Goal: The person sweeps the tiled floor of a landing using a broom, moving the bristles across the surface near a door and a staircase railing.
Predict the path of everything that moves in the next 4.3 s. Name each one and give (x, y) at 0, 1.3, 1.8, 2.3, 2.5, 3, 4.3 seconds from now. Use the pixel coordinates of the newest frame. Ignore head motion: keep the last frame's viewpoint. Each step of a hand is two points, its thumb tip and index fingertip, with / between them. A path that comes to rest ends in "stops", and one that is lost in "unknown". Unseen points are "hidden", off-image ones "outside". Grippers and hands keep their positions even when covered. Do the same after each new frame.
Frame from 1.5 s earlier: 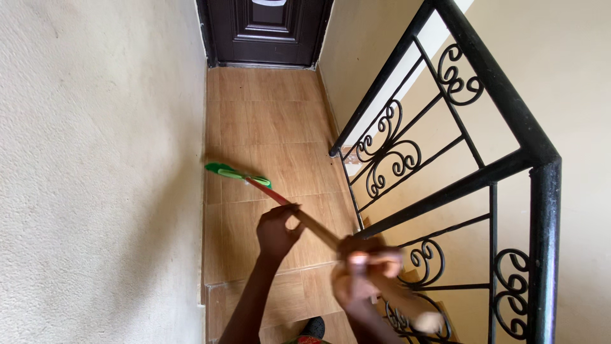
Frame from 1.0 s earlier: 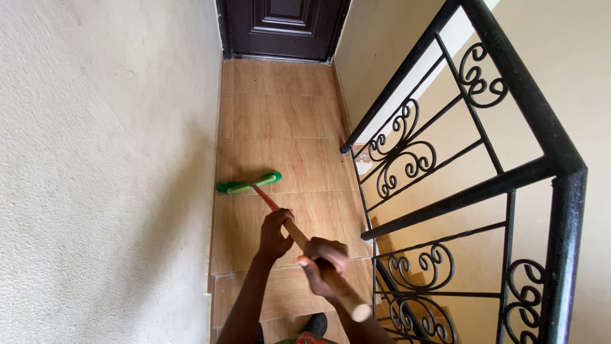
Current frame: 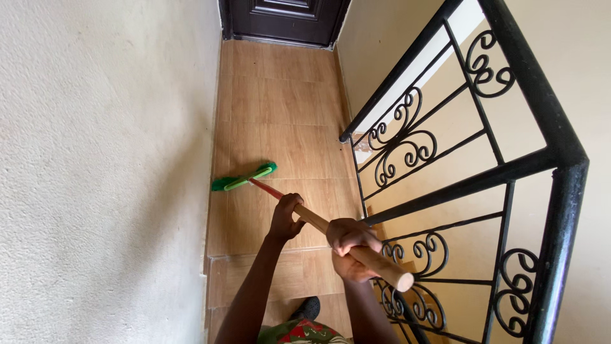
green broom with wooden handle: (304, 212) (287, 218) (354, 278) (367, 221) (364, 220) (371, 220) (425, 249)
left hand: (309, 217)/(300, 204) (292, 221)/(290, 205) (365, 295)/(350, 272) (365, 236)/(362, 219) (356, 229)/(363, 210) (360, 221)/(370, 204) (415, 262)/(406, 252)
right hand: (384, 271)/(342, 254) (309, 280)/(299, 269) outside (387, 321)/(392, 321) (368, 286)/(365, 281) (371, 272)/(370, 264) (556, 341)/(496, 312)

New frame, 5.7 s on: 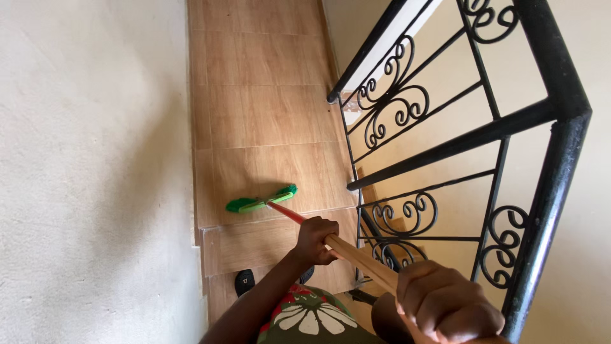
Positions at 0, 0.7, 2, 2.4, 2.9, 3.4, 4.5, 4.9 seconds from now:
green broom with wooden handle: (336, 244) (265, 205) (364, 231) (410, 236) (383, 181) (400, 212) (390, 194) (412, 217)
left hand: (348, 255)/(330, 238) (274, 206)/(268, 191) (356, 237)/(339, 230) (399, 245)/(382, 236) (371, 185)/(372, 178) (386, 220)/(379, 219) (361, 196)/(367, 180) (397, 224)/(396, 217)
right hand: (492, 342)/(444, 335) (289, 251)/(297, 266) (583, 302)/(504, 283) outside/(584, 334) (460, 283)/(432, 232) outside/(538, 263) (507, 293)/(460, 257) (573, 339)/(526, 312)

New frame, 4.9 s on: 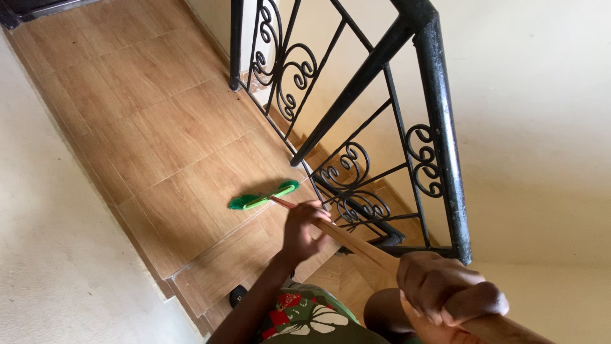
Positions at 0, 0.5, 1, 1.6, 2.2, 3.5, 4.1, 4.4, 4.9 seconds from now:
green broom with wooden handle: (329, 228) (332, 226) (334, 228) (355, 245) (266, 238) (229, 262) (224, 316) (224, 301) (253, 322)
left hand: (329, 223)/(325, 218) (343, 203)/(331, 219) (340, 201)/(335, 220) (356, 234)/(340, 244) (275, 237)/(272, 236) (232, 245)/(234, 254) (204, 278)/(214, 291) (217, 274)/(221, 285) (264, 285)/(259, 293)
right hand: (486, 343)/(445, 316) (425, 327)/(407, 310) (469, 317)/(415, 293) (608, 296)/(522, 253) (340, 191)/(293, 208) (242, 226)/(216, 236) (293, 298)/(284, 292) (280, 257)/(256, 283) (301, 323)/(286, 330)

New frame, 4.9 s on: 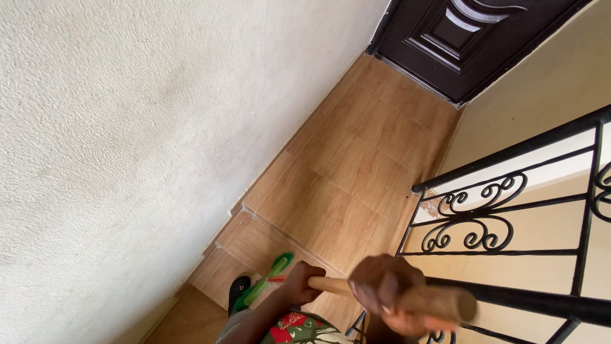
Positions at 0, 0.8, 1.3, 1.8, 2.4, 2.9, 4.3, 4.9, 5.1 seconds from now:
green broom with wooden handle: (325, 284) (302, 261) (345, 299) (336, 284) (340, 281) (315, 250) (312, 249) (302, 247) (304, 262)
left hand: (322, 287)/(314, 286) (295, 256)/(292, 256) (338, 304)/(330, 297) (333, 278)/(322, 275) (331, 272)/(327, 271) (314, 251)/(315, 249) (311, 251)/(305, 253) (310, 247)/(308, 247) (313, 262)/(311, 262)
right hand: (448, 312)/(397, 307) (409, 311)/(359, 293) outside/(410, 342) outside/(367, 325) (396, 335)/(384, 333) (378, 291)/(344, 259) (401, 255)/(359, 242) (336, 281)/(319, 258) (355, 300)/(326, 271)

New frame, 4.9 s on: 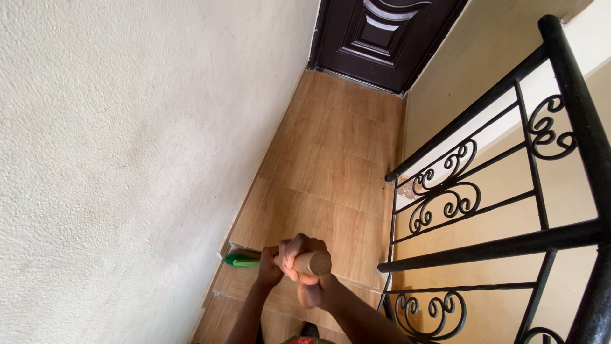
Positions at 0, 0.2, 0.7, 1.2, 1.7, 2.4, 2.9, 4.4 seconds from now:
green broom with wooden handle: (281, 261) (286, 275) (311, 276) (303, 271) (328, 278) (348, 288) (359, 281) (417, 320)
left hand: (293, 259)/(292, 259) (300, 273)/(299, 273) (318, 271)/(310, 271) (311, 269)/(307, 266) (335, 274)/(326, 275) (341, 292)/(332, 294) (350, 282)/(341, 279) (393, 320)/(389, 321)
right hand: (308, 282)/(292, 266) (331, 294)/(300, 275) (378, 320)/(342, 297) (353, 286)/(323, 267) (402, 318)/(365, 299) (423, 306)/(388, 293) (429, 329)/(397, 301) outside/(480, 343)

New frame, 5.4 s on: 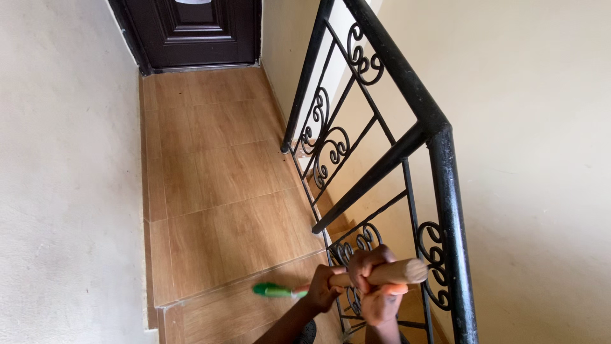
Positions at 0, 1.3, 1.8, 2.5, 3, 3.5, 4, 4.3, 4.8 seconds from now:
green broom with wooden handle: (340, 280) (351, 288) (332, 266) (350, 285) (338, 260) (351, 280) (361, 271) (365, 268) (377, 278)
left hand: (340, 289)/(351, 286) (353, 295)/(348, 295) (339, 275)/(328, 268) (354, 288)/(343, 287) (347, 264)/(337, 268) (359, 281)/(356, 289) (367, 269)/(358, 275) (369, 260)/(357, 270) (374, 279)/(368, 275)
right hand: (391, 287)/(364, 271) (445, 287)/(402, 271) (395, 282)/(365, 273) (431, 293)/(382, 289) (383, 278)/(358, 263) (401, 293)/(373, 277) (422, 291)/(384, 284) (434, 291)/(391, 279) (459, 282)/(412, 279)

